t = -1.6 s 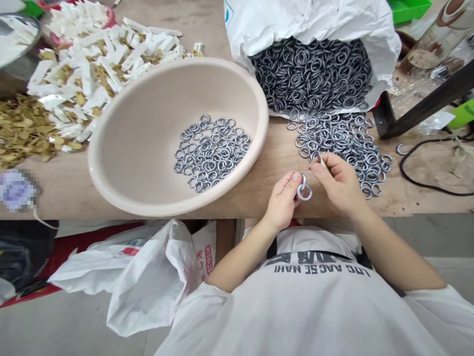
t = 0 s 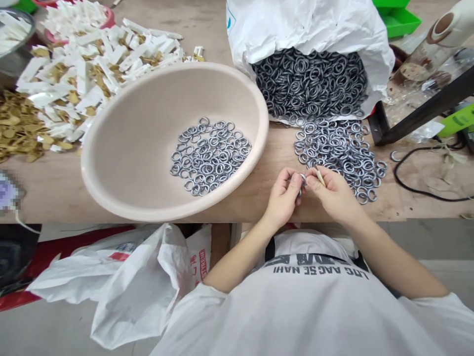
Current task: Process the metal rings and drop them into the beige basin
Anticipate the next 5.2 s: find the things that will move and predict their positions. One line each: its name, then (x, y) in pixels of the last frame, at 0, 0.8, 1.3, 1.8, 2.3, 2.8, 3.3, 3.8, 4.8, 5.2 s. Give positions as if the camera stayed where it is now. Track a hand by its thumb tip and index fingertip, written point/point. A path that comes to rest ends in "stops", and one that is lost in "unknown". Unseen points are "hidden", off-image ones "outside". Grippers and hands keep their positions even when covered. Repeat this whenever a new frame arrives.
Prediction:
small knife with cream handle: (320, 177) (303, 188) (307, 175) (303, 159) (319, 175) (319, 181) (313, 172) (308, 181) (311, 154) (316, 179)
bunch of silver metal rings: (301, 187) (296, 188) (297, 190) (280, 196) (300, 184) (302, 187) (298, 193) (296, 193) (279, 191) (303, 185)
left hand: (300, 173)/(300, 180) (298, 168)/(298, 186) (299, 176)/(296, 193) (282, 177)/(287, 186) (297, 170)/(298, 179) (305, 173)/(305, 187) (295, 169)/(303, 198) (298, 169)/(298, 194) (283, 169)/(288, 179) (304, 169)/(303, 184)
right hand: (306, 179)/(306, 185) (300, 192)/(307, 197) (309, 171)/(315, 185) (299, 163)/(305, 160) (306, 174)/(308, 182) (305, 187)/(305, 174) (299, 178)/(296, 174) (305, 182)/(310, 189) (298, 160)/(303, 164) (306, 182)/(302, 173)

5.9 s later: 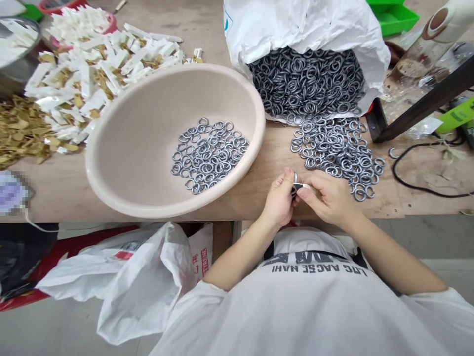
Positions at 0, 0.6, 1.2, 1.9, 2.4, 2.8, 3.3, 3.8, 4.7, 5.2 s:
small knife with cream handle: (302, 186) (303, 151) (307, 177) (303, 184) (296, 147) (300, 161) (315, 170) (297, 179) (309, 161) (306, 179)
bunch of silver metal rings: (294, 188) (279, 189) (298, 188) (294, 188) (278, 190) (280, 183) (296, 188) (290, 188) (289, 183) (296, 190)
left hand: (292, 164)/(294, 186) (276, 170)/(285, 178) (299, 171)/(302, 186) (296, 171)/(295, 188) (278, 175)/(285, 173) (292, 169)/(292, 177) (297, 165)/(298, 185) (294, 166)/(293, 185) (298, 171)/(299, 180) (300, 168)/(299, 185)
right hand: (298, 190)/(304, 194) (301, 156)/(307, 153) (296, 183)/(297, 173) (301, 186)/(308, 194) (293, 150)/(298, 145) (290, 162)/(298, 169) (303, 174)/(305, 179) (295, 181)/(304, 192) (299, 167)/(304, 177) (302, 182)/(305, 185)

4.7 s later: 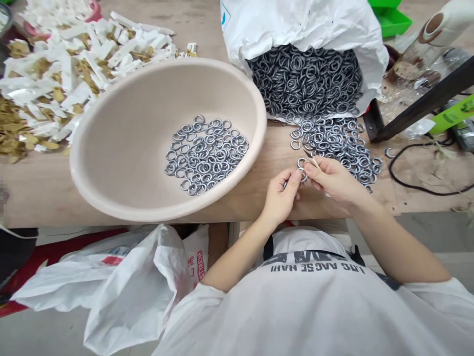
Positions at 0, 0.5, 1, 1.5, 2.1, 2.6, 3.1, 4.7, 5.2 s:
small knife with cream handle: (313, 161) (309, 179) (313, 158) (302, 146) (309, 159) (297, 182) (307, 160) (364, 190) (364, 189)
bunch of silver metal rings: (292, 183) (299, 190) (302, 202) (273, 187) (291, 186) (287, 186) (287, 190) hidden hidden
left hand: (301, 170)/(301, 180) (304, 168)/(302, 185) (307, 181)/(304, 200) (273, 166)/(282, 173) (289, 163)/(293, 179) (286, 162)/(288, 179) (287, 171)/(292, 177) unknown
right hand: (303, 166)/(307, 177) (306, 182)/(307, 185) (309, 162)/(314, 175) (290, 154)/(293, 158) (298, 167)/(297, 171) (292, 188)/(303, 193) (298, 162)/(302, 169) (354, 192)/(359, 196) (355, 191)/(356, 193)

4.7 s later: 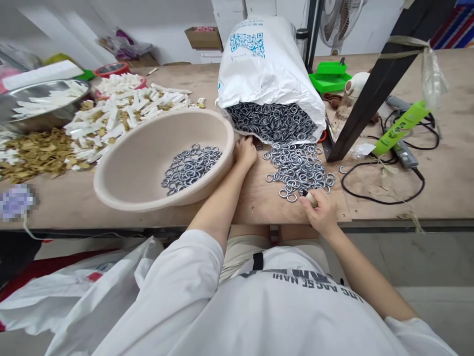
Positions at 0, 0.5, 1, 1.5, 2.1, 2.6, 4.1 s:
small knife with cream handle: (309, 197) (310, 196) (313, 196) (310, 195) (310, 195) (286, 187) (277, 194)
right hand: (301, 198)/(307, 202) (301, 197)/(306, 200) (303, 193)/(310, 201) (302, 195)/(307, 200) (302, 196)/(307, 200) (277, 189)/(281, 183) (261, 201)/(263, 192)

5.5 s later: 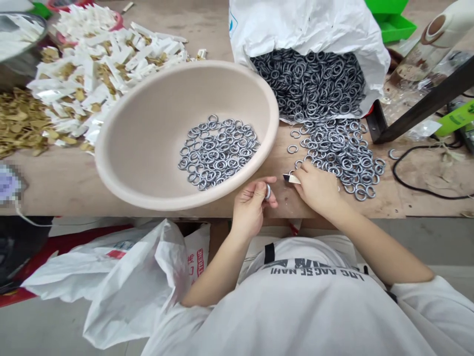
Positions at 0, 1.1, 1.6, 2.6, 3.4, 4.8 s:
small knife with cream handle: (292, 179) (305, 196) (311, 165) (319, 181) (305, 191) (311, 191)
bunch of silver metal rings: (267, 192) (299, 194) (296, 206) (309, 190) (298, 189) (305, 187)
left hand: (264, 180)/(272, 183) (300, 180)/(297, 198) (295, 193)/(294, 212) (312, 182)/(307, 198) (303, 177)/(297, 196) (304, 167)/(303, 190)
right hand: (294, 180)/(296, 178) (301, 202)/(313, 209) (303, 171)/(309, 174) (310, 185)/(310, 181) (302, 195)/(308, 202) (308, 195)/(317, 202)

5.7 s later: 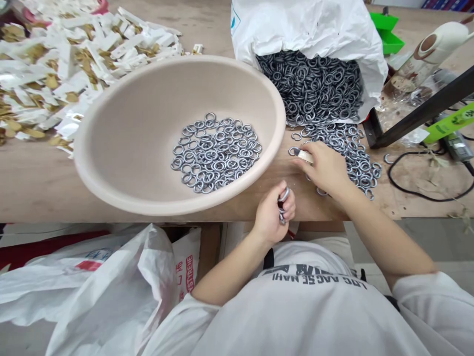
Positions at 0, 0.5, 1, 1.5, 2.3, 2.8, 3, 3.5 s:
small knife with cream handle: (303, 155) (324, 179) (327, 182) (310, 197) (326, 186) (334, 178) (318, 197) (320, 198)
bunch of silver metal rings: (283, 206) (297, 200) (312, 204) (305, 203) (301, 196) (312, 198) stops
left hand: (289, 182)/(285, 202) (297, 175)/(305, 188) (321, 177)/(315, 195) (308, 174)/(303, 195) (300, 177)/(304, 185) (315, 177)/(312, 198) (316, 174)/(309, 195) (319, 176)/(311, 196)
right hand: (297, 159)/(303, 155) (311, 176)/(309, 183) (316, 187)/(315, 185) (306, 202)/(317, 209) (312, 182)/(311, 188) (322, 185)/(319, 187) (317, 200)/(322, 208) (319, 202)/(322, 210)

